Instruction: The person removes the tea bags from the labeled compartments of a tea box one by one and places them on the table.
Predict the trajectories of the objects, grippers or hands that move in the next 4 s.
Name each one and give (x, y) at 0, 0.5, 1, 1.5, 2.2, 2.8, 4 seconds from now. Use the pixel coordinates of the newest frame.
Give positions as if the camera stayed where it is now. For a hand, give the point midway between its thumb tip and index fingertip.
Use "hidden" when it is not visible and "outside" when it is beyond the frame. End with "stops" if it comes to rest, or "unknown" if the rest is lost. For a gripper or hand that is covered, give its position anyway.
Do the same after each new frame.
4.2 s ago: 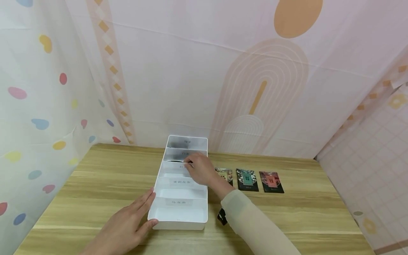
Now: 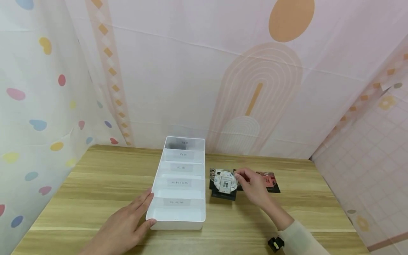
white and black tea bag: (225, 185) (222, 199) (221, 204) (222, 208) stops
right hand: (225, 175) (220, 187) (220, 193) (219, 196) (218, 196) (220, 190) (204, 158)

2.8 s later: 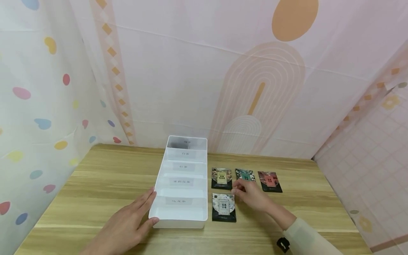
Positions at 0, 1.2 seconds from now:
right hand: (222, 189) (206, 158)

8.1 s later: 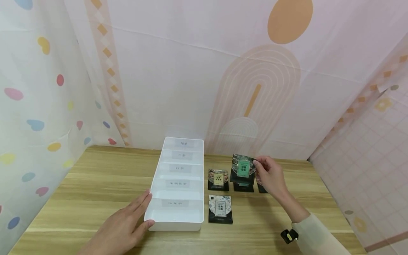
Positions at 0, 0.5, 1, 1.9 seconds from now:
green and black tea bag: (243, 169) (247, 181) (249, 194) (249, 206)
right hand: (243, 161) (247, 173) (248, 184) (246, 193)

